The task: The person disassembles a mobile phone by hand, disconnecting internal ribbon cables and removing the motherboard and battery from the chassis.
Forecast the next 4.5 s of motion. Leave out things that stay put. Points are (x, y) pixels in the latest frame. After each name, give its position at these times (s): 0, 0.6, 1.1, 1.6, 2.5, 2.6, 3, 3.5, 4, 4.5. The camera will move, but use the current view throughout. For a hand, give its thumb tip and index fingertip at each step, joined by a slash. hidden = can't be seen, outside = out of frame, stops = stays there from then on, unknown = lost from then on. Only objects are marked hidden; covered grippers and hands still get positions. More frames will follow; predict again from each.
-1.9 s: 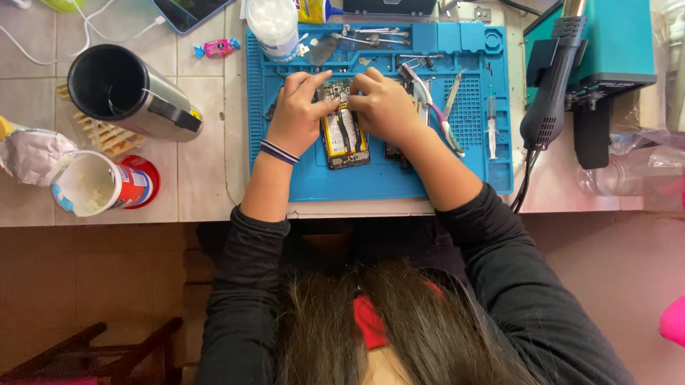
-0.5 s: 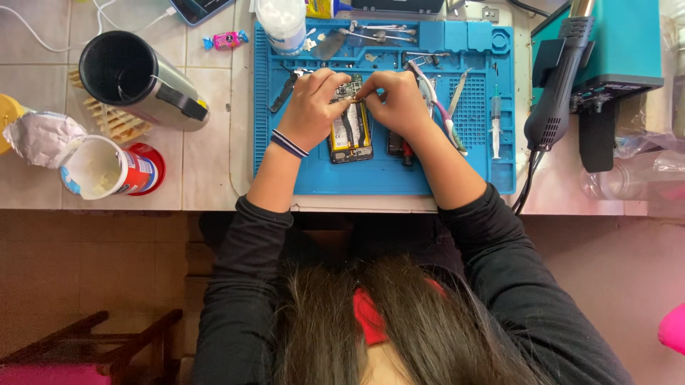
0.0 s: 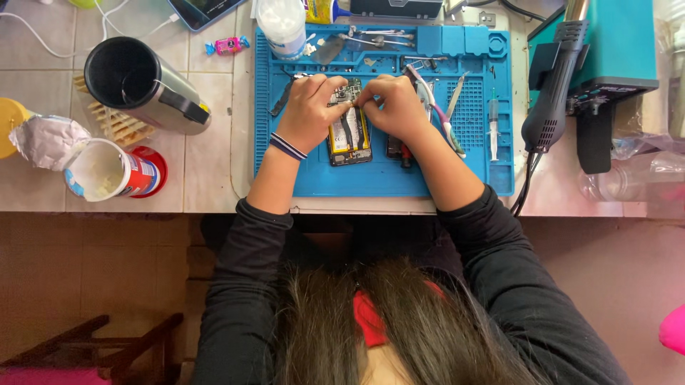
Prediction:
left hand: (337, 98)/(345, 108) (337, 98)/(343, 102) (341, 101)/(350, 105) (338, 99)/(350, 103) (344, 103)/(348, 111) (340, 103)/(347, 111) (337, 103)/(347, 112) (348, 101)/(346, 111) (330, 91)/(347, 96) (320, 87)/(339, 87)
right hand: (369, 99)/(358, 105) (369, 100)/(360, 107) (366, 104)/(361, 111) (366, 107)/(363, 113) (372, 111)/(364, 111) (371, 111)/(364, 111) (368, 113)/(367, 114) (367, 117)/(372, 122) (373, 110)/(362, 115) (351, 105)/(352, 103)

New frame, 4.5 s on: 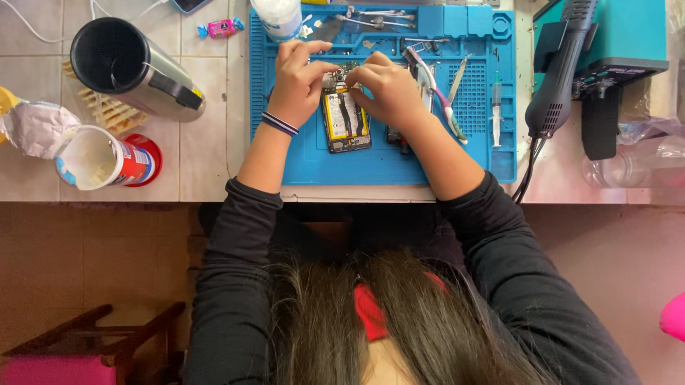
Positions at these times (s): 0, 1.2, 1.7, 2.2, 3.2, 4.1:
left hand: (318, 68)/(337, 67) (319, 75)/(335, 79) (333, 83)/(338, 91) (338, 84)/(339, 87) (336, 81)/(338, 90) (299, 68)/(313, 63)
right hand: (350, 87)/(351, 84) (354, 83)/(354, 84) (354, 85)/(359, 86) (354, 83)/(356, 87) (359, 79)/(361, 89) (367, 75)/(359, 74)

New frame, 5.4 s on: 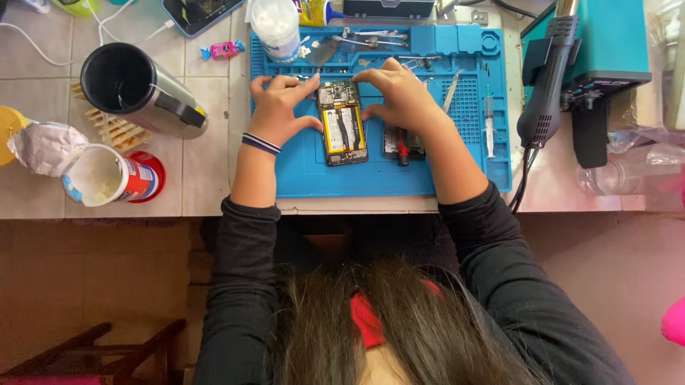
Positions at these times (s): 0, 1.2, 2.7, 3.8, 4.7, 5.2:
left hand: (323, 124)/(317, 78) (358, 128)/(364, 88) (368, 364)/(390, 341) (246, 19)/outside (243, 21)/outside (250, 19)/(213, 2)

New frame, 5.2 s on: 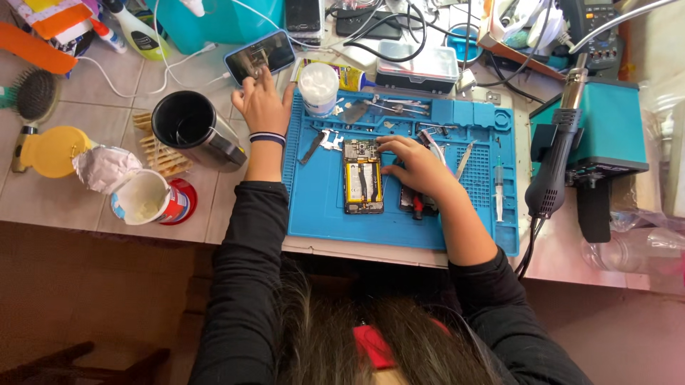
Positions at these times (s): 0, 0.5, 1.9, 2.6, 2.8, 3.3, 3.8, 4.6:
left hand: (293, 82)/(264, 67) (293, 87)/(274, 82) (282, 96)/(270, 91) (277, 96)/(272, 71) (280, 93)/(273, 66) (287, 84)/(281, 65) (292, 85)/(292, 65) (287, 89)/(289, 72)
right hand: (383, 170)/(378, 152) (380, 169)/(379, 152) (383, 170)/(379, 154) (384, 169)/(379, 152) (393, 145)/(395, 141) (376, 157)/(372, 155) (375, 158)/(369, 160) (386, 144)/(377, 143)

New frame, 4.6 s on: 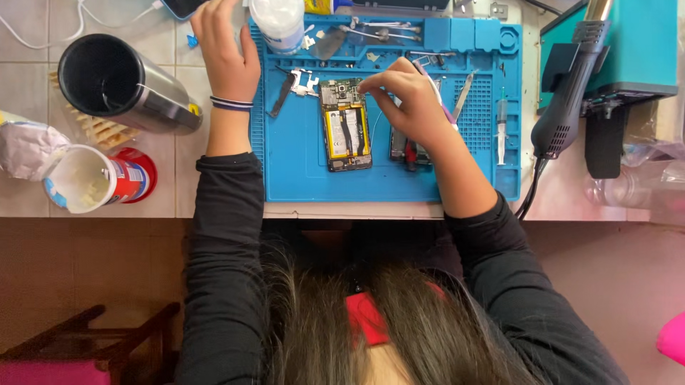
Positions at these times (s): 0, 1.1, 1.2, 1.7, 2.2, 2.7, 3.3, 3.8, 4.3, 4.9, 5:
left hand: (240, 23)/outside (238, 18)/outside (241, 20)/outside (258, 39)/(247, 60) (342, 133)/(314, 112) (334, 140)/(312, 115) (333, 142)/(318, 119) (335, 142)/(317, 120) (331, 142)/(316, 115) (334, 143)/(322, 112) (334, 143)/(322, 113)
right hand: (372, 88)/(361, 89) (358, 105)/(352, 104) (358, 105)/(353, 97) (351, 105)/(355, 86) (351, 100)/(354, 83) (350, 100)/(355, 84) (351, 104)/(355, 81) (351, 103)/(352, 86) (356, 96)/(355, 85) (353, 101)/(359, 84) (356, 103)/(359, 85)

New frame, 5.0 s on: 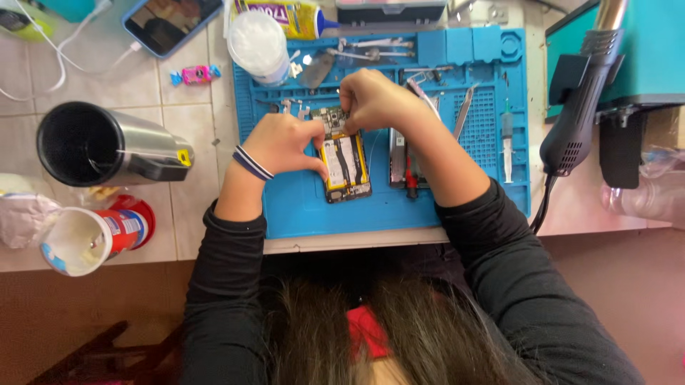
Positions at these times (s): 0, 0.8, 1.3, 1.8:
opened mobile phone with yellow-edged battery: (341, 154) (343, 156) (343, 157) (359, 153)
left hand: (329, 175)/(314, 145) (330, 180)/(315, 147) (331, 179)/(315, 148) (344, 161)/(334, 154)
right hand: (348, 133)/(350, 115) (349, 133)/(350, 113) (349, 124)/(341, 122) (367, 118)/(363, 113)

